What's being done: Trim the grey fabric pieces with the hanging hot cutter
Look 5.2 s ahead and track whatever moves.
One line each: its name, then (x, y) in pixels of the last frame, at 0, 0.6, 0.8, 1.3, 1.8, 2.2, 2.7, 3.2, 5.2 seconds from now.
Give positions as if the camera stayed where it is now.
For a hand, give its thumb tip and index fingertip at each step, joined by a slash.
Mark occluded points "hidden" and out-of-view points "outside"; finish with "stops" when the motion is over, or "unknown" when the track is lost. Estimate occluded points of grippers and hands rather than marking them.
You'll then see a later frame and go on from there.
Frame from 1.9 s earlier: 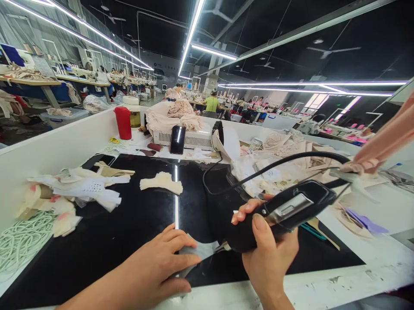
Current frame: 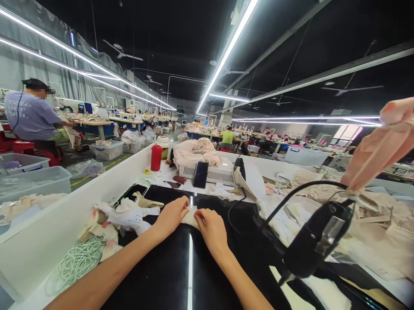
sheer grey fabric piece: hidden hidden hidden hidden outside outside outside (348, 262) outside
left hand: (194, 210)/(192, 205) (196, 225)/(197, 226) (220, 264)/(223, 271) outside outside outside outside outside (208, 298)/(208, 306)
right hand: (195, 216)/(197, 214) outside outside outside outside outside (315, 298)/(311, 308) (396, 264)/(367, 264) unknown

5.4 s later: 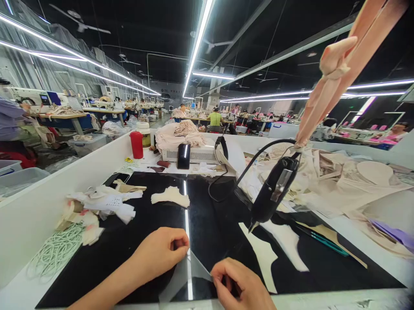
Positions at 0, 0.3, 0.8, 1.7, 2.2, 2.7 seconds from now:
sheer grey fabric piece: (189, 277) (195, 257) (201, 259) stops
sheer whitish-grey fabric piece: hidden hidden (267, 223) (288, 234) (309, 242) (204, 264)
left hand: (184, 248)/(186, 255) (187, 238)/(190, 237) (183, 231)/(183, 229) (183, 232)/(185, 232) (185, 231)/(190, 233) (202, 249)/(200, 258)

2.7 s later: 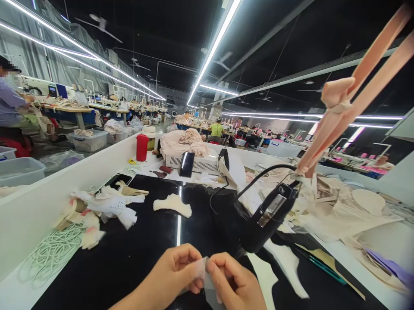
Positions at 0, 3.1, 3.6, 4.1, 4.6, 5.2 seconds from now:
sheer grey fabric piece: (218, 276) (218, 276) (218, 276) (218, 276) (218, 276) (196, 252)
sheer whitish-grey fabric piece: (208, 281) (214, 299) (209, 297) (199, 271) (194, 271) (194, 276)
left hand: (209, 264)/(203, 273) (217, 298)/(207, 301) (204, 261)/(205, 280) (202, 267)/(192, 272) (183, 269)/(180, 278) (183, 276)/(178, 288)
right hand: (207, 261)/(206, 278) (247, 274)/(235, 291) (222, 286)/(219, 298) (209, 268)/(213, 273) (206, 272)/(200, 272) (204, 278)/(201, 281)

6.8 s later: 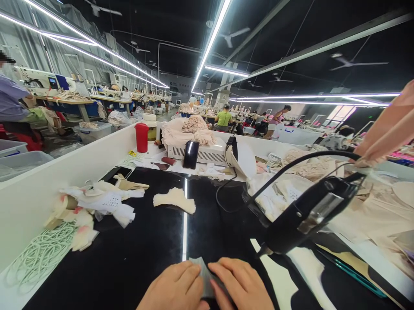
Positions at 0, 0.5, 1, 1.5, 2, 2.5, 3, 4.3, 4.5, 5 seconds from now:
black hot cutter: (308, 214) (300, 225) (289, 239) (263, 228) (266, 230) (265, 231) (258, 229) (359, 292) (355, 292) (364, 298)
sheer grey fabric piece: (203, 275) (210, 288) (218, 303) (220, 304) (220, 303) (220, 303) (218, 303) (214, 289) (217, 291) (231, 306)
sheer whitish-grey fabric piece: (203, 273) (210, 287) (218, 303) (220, 304) (220, 303) (220, 303) (218, 303) (214, 289) (217, 291) (231, 306)

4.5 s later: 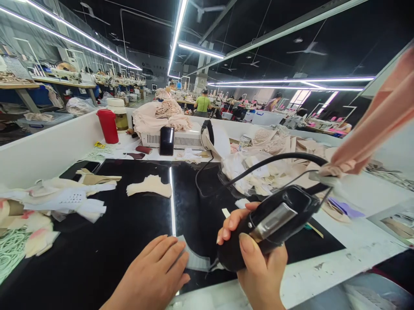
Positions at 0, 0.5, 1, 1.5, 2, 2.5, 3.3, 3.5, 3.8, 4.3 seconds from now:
black hot cutter: (268, 226) (269, 228) (272, 225) (265, 222) (270, 228) (261, 221) (186, 218) (183, 217) (179, 218) (178, 213)
sheer grey fabric piece: (190, 257) (203, 266) (204, 267) (205, 267) (205, 266) (196, 263) (160, 267) (158, 268) (154, 268) (151, 269)
sheer whitish-grey fabric piece: (190, 257) (203, 266) (204, 267) (205, 267) (205, 266) (196, 263) (160, 267) (158, 268) (154, 268) (151, 269)
left hand: (190, 272)/(190, 255) (209, 262)/(206, 263) (201, 260)/(201, 267) (203, 261)/(202, 266) (203, 262)/(201, 267) (188, 272)/(194, 258) (139, 274)/(145, 276) (139, 273)/(145, 274) (135, 271)/(145, 266) (130, 284)/(143, 273)
right hand: (242, 228)/(249, 209) (242, 231)/(248, 211) (245, 225)/(252, 208) (238, 223)/(247, 207) (244, 228)/(251, 209) (232, 227)/(241, 203) (161, 225)/(176, 203) (157, 225)/(174, 203) (155, 225)/(171, 204) (153, 218)/(169, 200)

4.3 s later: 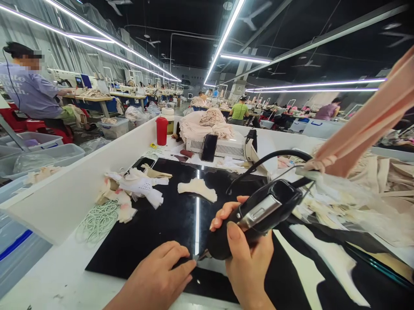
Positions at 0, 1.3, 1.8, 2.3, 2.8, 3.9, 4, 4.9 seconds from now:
black hot cutter: (253, 218) (253, 219) (247, 220) (298, 230) (278, 218) (270, 226) (271, 231) (304, 221)
sheer grey fabric piece: (205, 263) (203, 263) (204, 263) (219, 270) (219, 269) (210, 270) (207, 272) (210, 244)
sheer whitish-grey fabric piece: (205, 263) (203, 263) (204, 263) (219, 270) (219, 269) (210, 270) (207, 272) (210, 244)
left hand: (190, 270)/(197, 264) (182, 262)/(192, 264) (184, 263)/(197, 260) (198, 265)/(200, 274) (205, 291)/(218, 258) (200, 299)/(221, 252) (200, 299)/(221, 252) (188, 217)/(203, 223)
right hand: (227, 217)/(239, 203) (229, 217)/(236, 203) (226, 218)/(235, 204) (270, 226)/(277, 211) (250, 216)/(260, 202) (243, 227)/(249, 210) (244, 232)/(249, 212) (274, 213)/(282, 203)

